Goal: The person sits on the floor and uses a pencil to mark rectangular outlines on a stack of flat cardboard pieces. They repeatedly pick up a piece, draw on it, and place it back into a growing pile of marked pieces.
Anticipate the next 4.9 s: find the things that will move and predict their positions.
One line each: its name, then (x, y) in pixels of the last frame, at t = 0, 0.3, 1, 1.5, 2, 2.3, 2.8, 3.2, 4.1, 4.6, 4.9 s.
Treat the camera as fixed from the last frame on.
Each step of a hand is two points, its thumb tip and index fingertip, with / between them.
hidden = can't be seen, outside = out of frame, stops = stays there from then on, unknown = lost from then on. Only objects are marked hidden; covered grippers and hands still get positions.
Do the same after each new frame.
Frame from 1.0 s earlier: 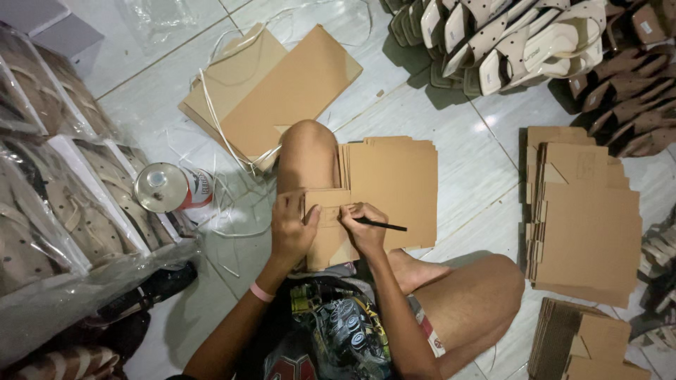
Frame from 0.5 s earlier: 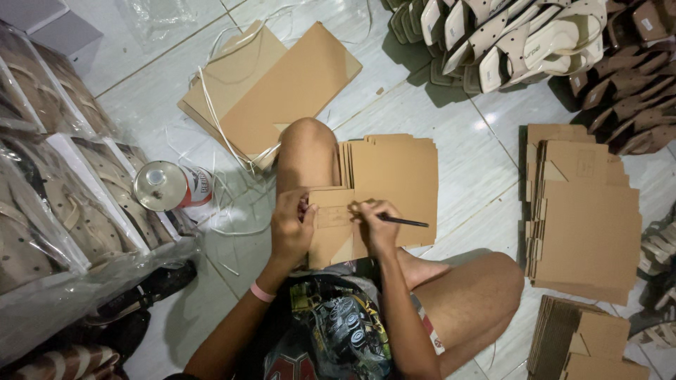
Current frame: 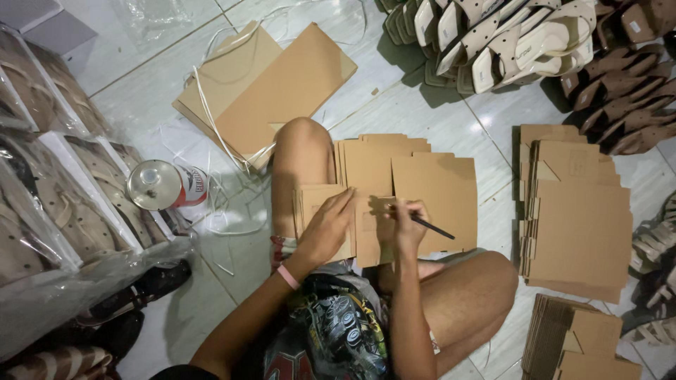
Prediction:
black pencil: (431, 227) (377, 225) (373, 218) (376, 214) (379, 214) (375, 222) (376, 221) (380, 220) stops
left hand: (345, 222)/(352, 190) (333, 218)/(315, 184) (328, 224)/(305, 188) stops
right hand: (398, 202)/(401, 210) (345, 209)/(352, 210) (337, 202)/(346, 212) (339, 202)/(346, 212) (343, 201)/(350, 213) (337, 208)/(345, 219) (338, 208)/(347, 220) stops

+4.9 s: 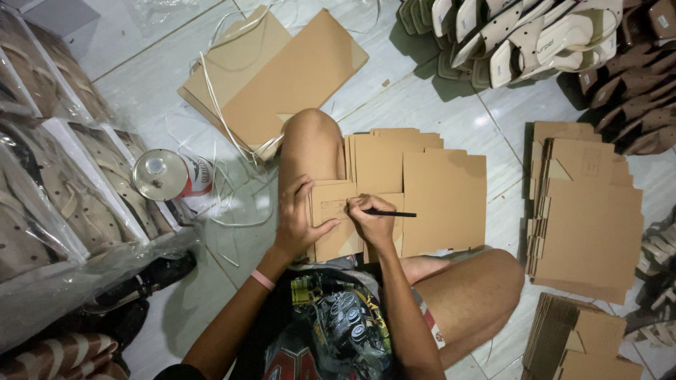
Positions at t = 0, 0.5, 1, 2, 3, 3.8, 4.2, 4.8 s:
black pencil: (389, 213) (388, 213) (409, 216) (379, 206) (383, 205) (377, 213) stops
flat cardboard box blank: (379, 184) (381, 184) (384, 185) (423, 180) stops
left hand: (336, 221)/(311, 181) (330, 212)/(313, 185) (323, 203)/(316, 188) stops
right hand: (351, 202)/(360, 213) (352, 203)/(361, 213) (379, 199)/(386, 212) (344, 192)/(351, 203) (346, 190)/(354, 202) (342, 198)/(349, 209) stops

